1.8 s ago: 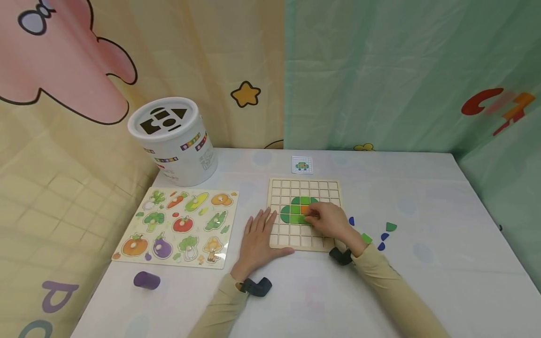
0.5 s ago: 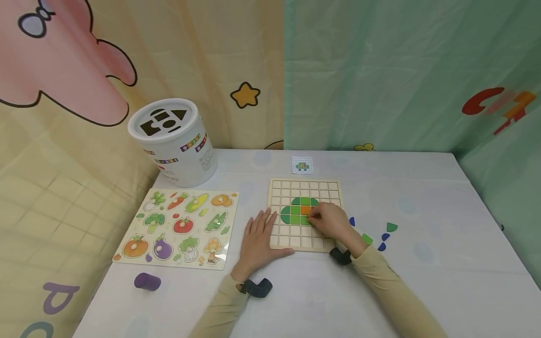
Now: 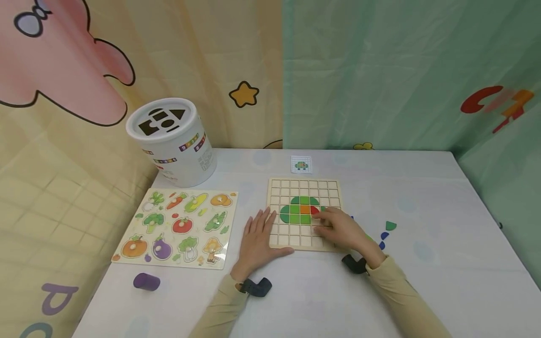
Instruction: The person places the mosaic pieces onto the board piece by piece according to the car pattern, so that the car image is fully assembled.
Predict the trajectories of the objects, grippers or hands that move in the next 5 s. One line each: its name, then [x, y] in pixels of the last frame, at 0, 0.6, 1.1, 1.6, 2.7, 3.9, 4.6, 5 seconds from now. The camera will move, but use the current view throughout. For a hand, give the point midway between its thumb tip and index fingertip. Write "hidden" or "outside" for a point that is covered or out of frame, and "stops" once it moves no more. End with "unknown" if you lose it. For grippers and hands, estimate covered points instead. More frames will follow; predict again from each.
light green square tile: [366, 238] [366, 238] [366, 238] [364, 239] [364, 237] [361, 230] [327, 221] [319, 221]
right hand: [313, 226] [361, 220] [373, 241] [368, 244] [367, 242] [361, 231] [330, 223] [320, 223]

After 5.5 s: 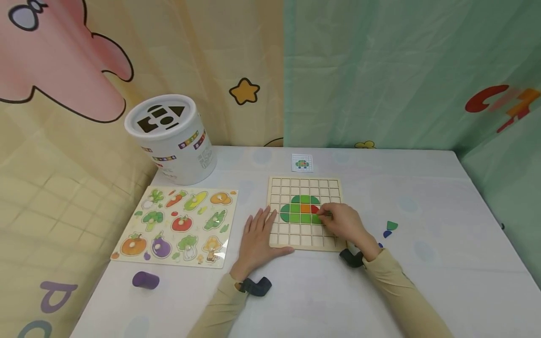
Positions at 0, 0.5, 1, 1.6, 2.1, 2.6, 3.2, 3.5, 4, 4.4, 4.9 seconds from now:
right hand: [318, 219] [316, 218] [323, 220] [364, 226] [361, 246] [360, 249] [361, 245] [368, 238] [396, 230] [394, 229] [394, 223]

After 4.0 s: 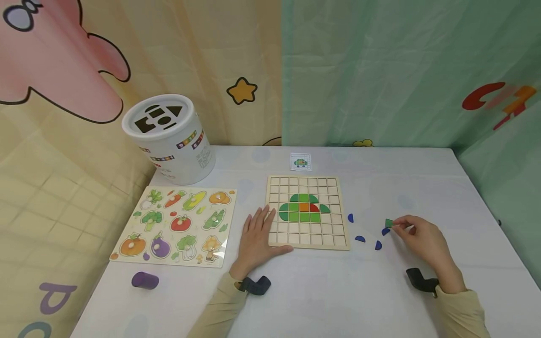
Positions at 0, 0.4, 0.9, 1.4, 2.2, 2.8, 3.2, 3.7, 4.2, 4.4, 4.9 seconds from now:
dark green quarter-circle tile: [389, 223] [390, 223] [389, 218] [382, 217] [330, 217] [325, 217] stops
right hand: [395, 227] [393, 227] [392, 221] [387, 220] [333, 219] [326, 216] [329, 220] [339, 215] [351, 219] stops

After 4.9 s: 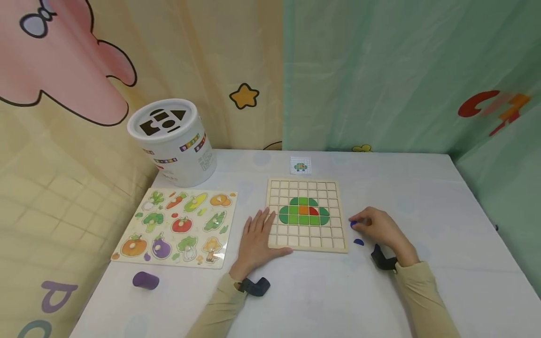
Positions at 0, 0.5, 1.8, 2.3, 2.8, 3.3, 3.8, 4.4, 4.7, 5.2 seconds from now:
blue semicircle tile: [353, 223] [353, 223] [331, 225] [301, 226] [292, 228] stops
right hand: [351, 225] [352, 226] [330, 229] [301, 230] [291, 231] [291, 230] [291, 231] [310, 229] [342, 236] [355, 246]

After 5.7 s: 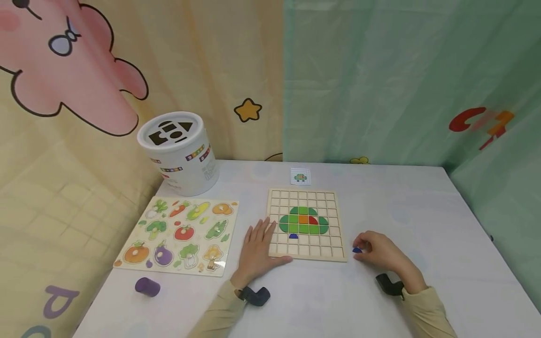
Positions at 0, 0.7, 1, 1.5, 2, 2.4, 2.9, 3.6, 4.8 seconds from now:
blue semicircle tile: [357, 251] [357, 251] [357, 251] [356, 252] [342, 237] [304, 242] [293, 239] stops
right hand: [354, 255] [355, 256] [356, 255] [358, 255] [337, 241] [304, 245] [293, 243] stops

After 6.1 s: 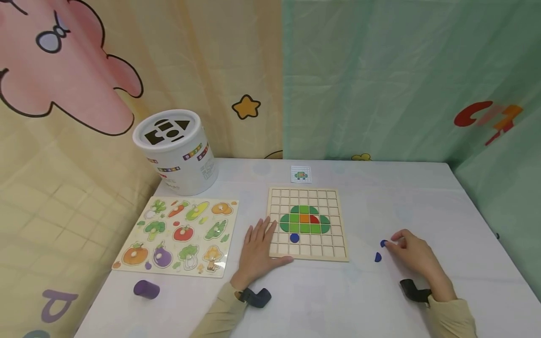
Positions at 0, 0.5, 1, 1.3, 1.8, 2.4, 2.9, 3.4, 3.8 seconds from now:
blue semicircle tile: [384, 243] [381, 239] [383, 242] [383, 243] [385, 246] [384, 247] [356, 235] [320, 233] [313, 235]
right hand: [391, 243] [379, 242] [382, 245] [385, 248] [387, 250] [385, 250] [356, 240] [320, 237] [314, 237]

